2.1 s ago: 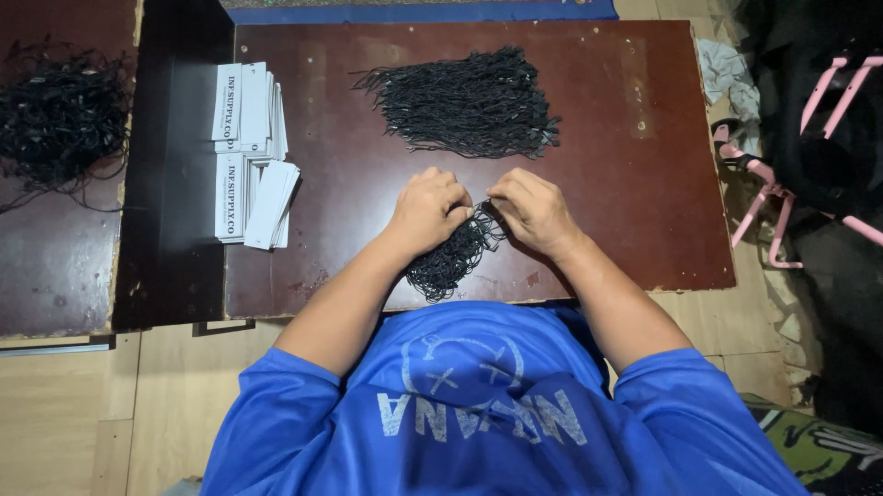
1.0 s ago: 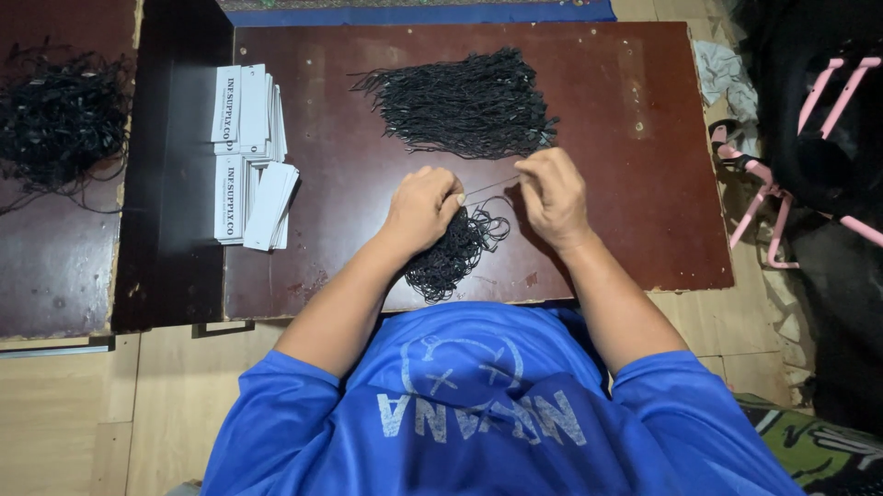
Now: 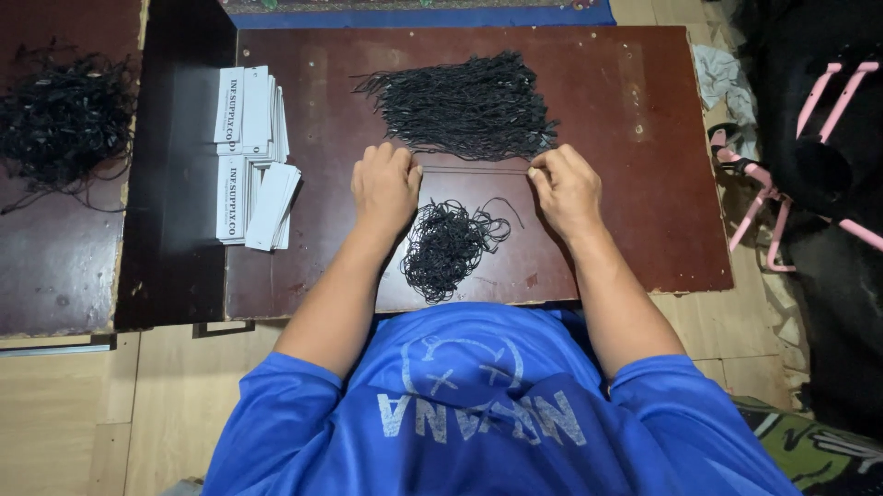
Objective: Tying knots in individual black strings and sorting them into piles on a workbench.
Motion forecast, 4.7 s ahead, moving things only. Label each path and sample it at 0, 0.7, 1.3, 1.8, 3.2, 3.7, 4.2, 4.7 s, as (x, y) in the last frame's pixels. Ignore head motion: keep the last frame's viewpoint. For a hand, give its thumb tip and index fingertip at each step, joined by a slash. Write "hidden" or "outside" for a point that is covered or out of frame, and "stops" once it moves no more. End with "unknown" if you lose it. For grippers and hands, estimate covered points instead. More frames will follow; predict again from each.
left hand: (417, 171)/(405, 173) (411, 176)/(411, 179) (443, 193)/(443, 189) (444, 181)/(448, 178) (453, 198)/(458, 193) stops
right hand: (532, 168)/(535, 165) (544, 172)/(533, 173) (528, 178)/(517, 173) (530, 174)/(518, 170) (463, 231)/(473, 228) (466, 222)/(482, 221) (475, 213)/(482, 215) (482, 206)/(475, 207)

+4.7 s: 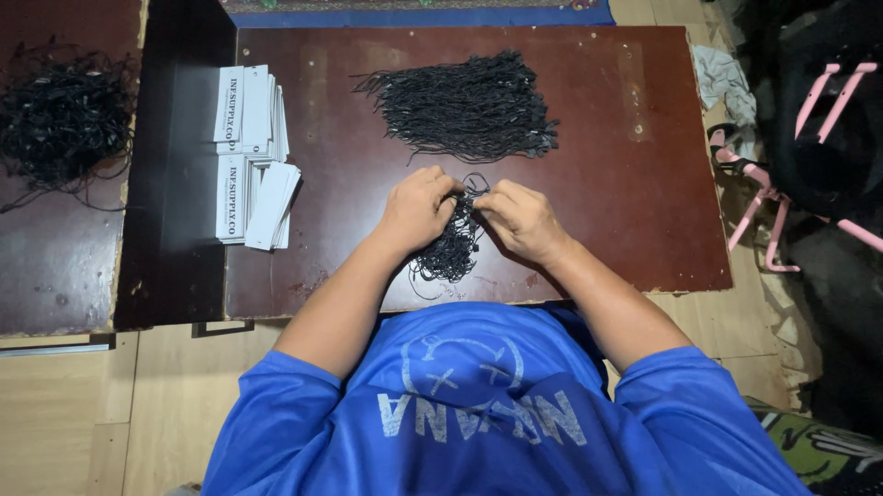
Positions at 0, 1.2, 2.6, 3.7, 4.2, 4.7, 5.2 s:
single black string: hidden hidden hidden (483, 183) (476, 182) (489, 179) (453, 174)
left hand: (453, 200)/(457, 192) (469, 220)/(461, 210) (480, 222)/(473, 177) (458, 194)/(454, 198) (462, 198)/(457, 200) (457, 191)/(456, 196) (423, 153)/(421, 165)
right hand: (482, 205)/(475, 207) (493, 197)/(490, 196) (498, 195)/(491, 193) (520, 177)/(509, 174) (503, 193)/(493, 188) (532, 167)/(528, 159) (489, 194)/(490, 195)

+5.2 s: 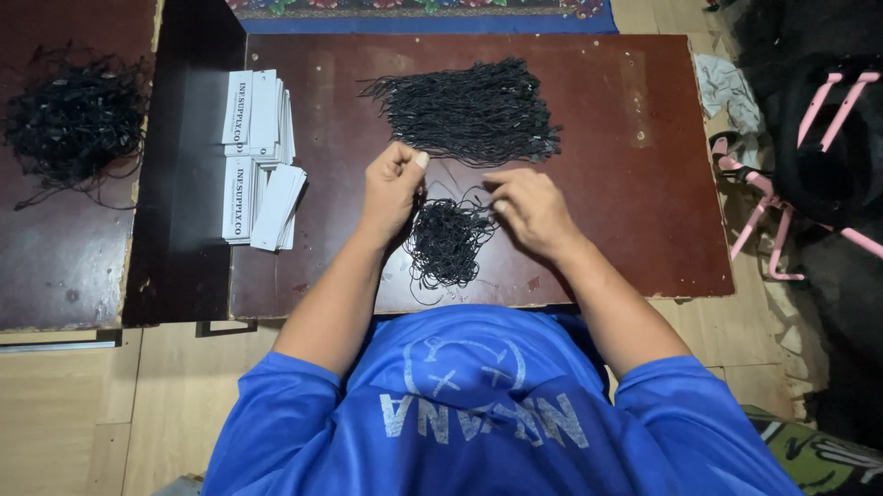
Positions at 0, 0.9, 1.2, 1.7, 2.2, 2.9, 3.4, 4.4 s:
single black string: (457, 178) (476, 170) (479, 169) (481, 169) (481, 169) (480, 164) stops
left hand: (427, 156)/(425, 168) (427, 175)/(413, 172) (419, 170)/(422, 166) (429, 190)/(429, 191) (427, 190)/(427, 187) (461, 202)/(461, 182) (465, 204)/(468, 186) (465, 201)/(462, 175)
right hand: (492, 197)/(493, 199) (528, 180)/(531, 172) (555, 167)/(549, 159) (542, 182)/(534, 181) (543, 184)/(534, 180) (519, 194)/(507, 183) (519, 190)/(505, 187) (522, 188)/(506, 182)

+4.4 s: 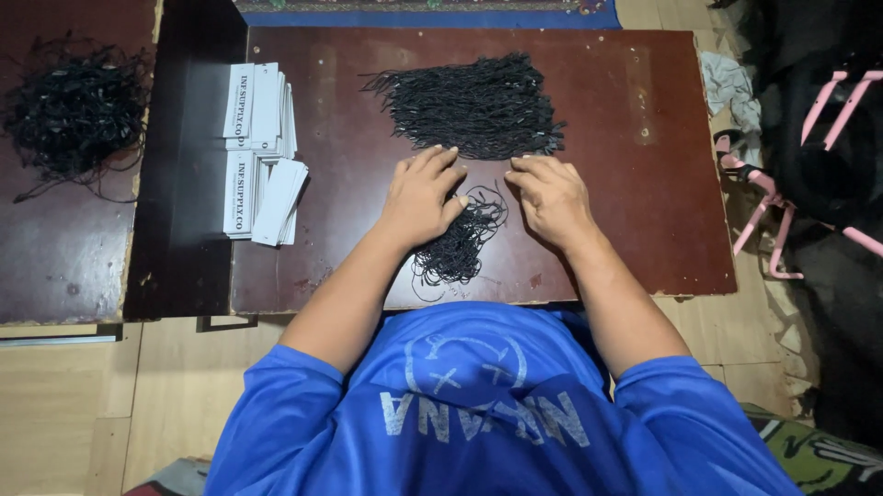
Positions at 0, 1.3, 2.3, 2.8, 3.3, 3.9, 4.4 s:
left hand: (467, 198)/(465, 171) (439, 171)/(446, 167) (463, 216)/(460, 199) (463, 214)/(460, 199) (463, 213)/(461, 199) (468, 208)/(465, 192) (485, 231)/(484, 203)
right hand: (524, 185)/(509, 179) (526, 183)/(516, 178) (487, 212)/(497, 214) (488, 211)/(490, 209) (502, 202)/(501, 199) (496, 205)/(498, 201) (502, 196)/(501, 191)

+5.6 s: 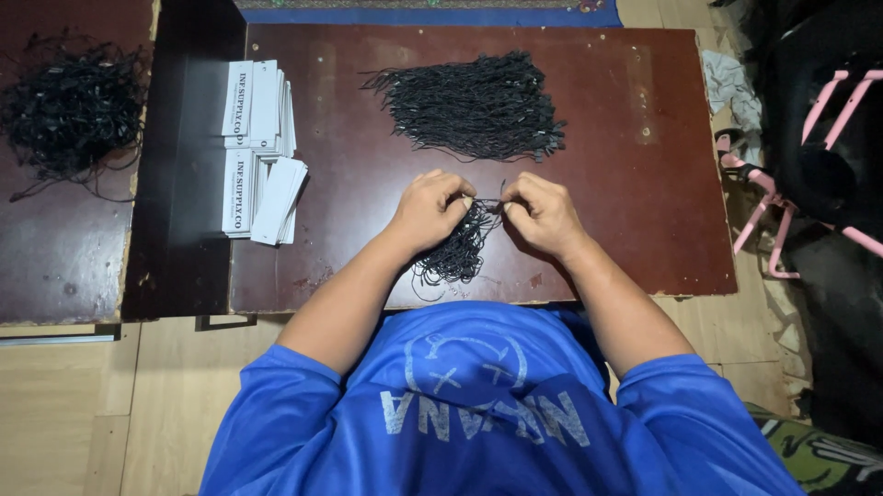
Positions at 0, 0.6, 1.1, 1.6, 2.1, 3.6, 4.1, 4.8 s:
single black string: (486, 200) (487, 189) (487, 199) (483, 197) (488, 193) (489, 157) (481, 169) (482, 168)
left hand: (470, 201)/(472, 196) (468, 201)/(466, 198) (483, 221)/(465, 219) (474, 212)/(464, 207) (467, 218)/(470, 209) (427, 153)/(434, 161) (422, 164)/(412, 165) (413, 173)/(413, 173)
right hand: (507, 202)/(504, 200) (511, 190)/(509, 187) (494, 205)/(507, 205) (492, 206)/(496, 206) (498, 197)/(502, 199) (563, 157)/(555, 157) (542, 170)/(543, 164) (563, 170)/(551, 170)

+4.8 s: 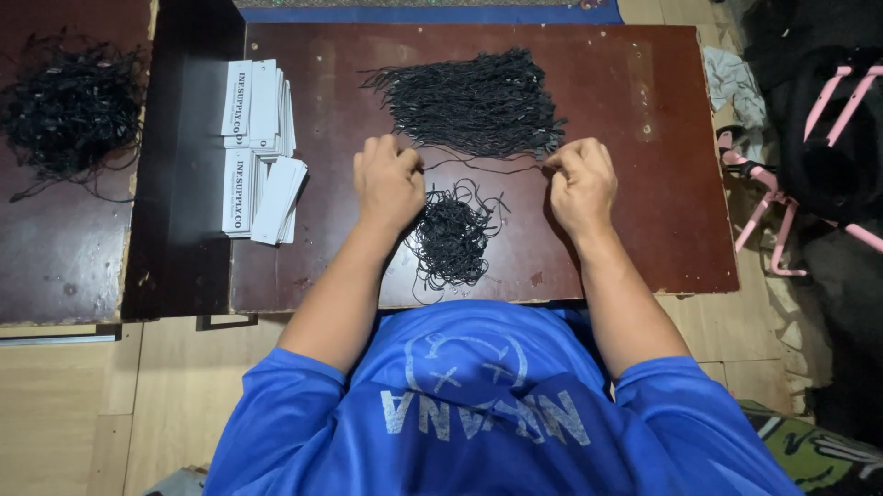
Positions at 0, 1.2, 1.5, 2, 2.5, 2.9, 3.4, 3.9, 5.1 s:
left hand: (413, 172)/(413, 171) (420, 183)/(420, 176) (415, 179)/(418, 174) (414, 174)/(420, 156) (469, 198)/(468, 173) (446, 175)/(453, 164) (466, 212)/(459, 204) (453, 189)/(458, 182) (489, 221)/(480, 217)
right hand: (564, 169)/(551, 168) (559, 173)/(548, 175) (559, 172)/(548, 175) (559, 173)/(547, 169) (520, 186)/(505, 179) (533, 174)/(520, 171) (499, 205)/(497, 202) (485, 213)/(485, 209) (492, 200)/(492, 199)

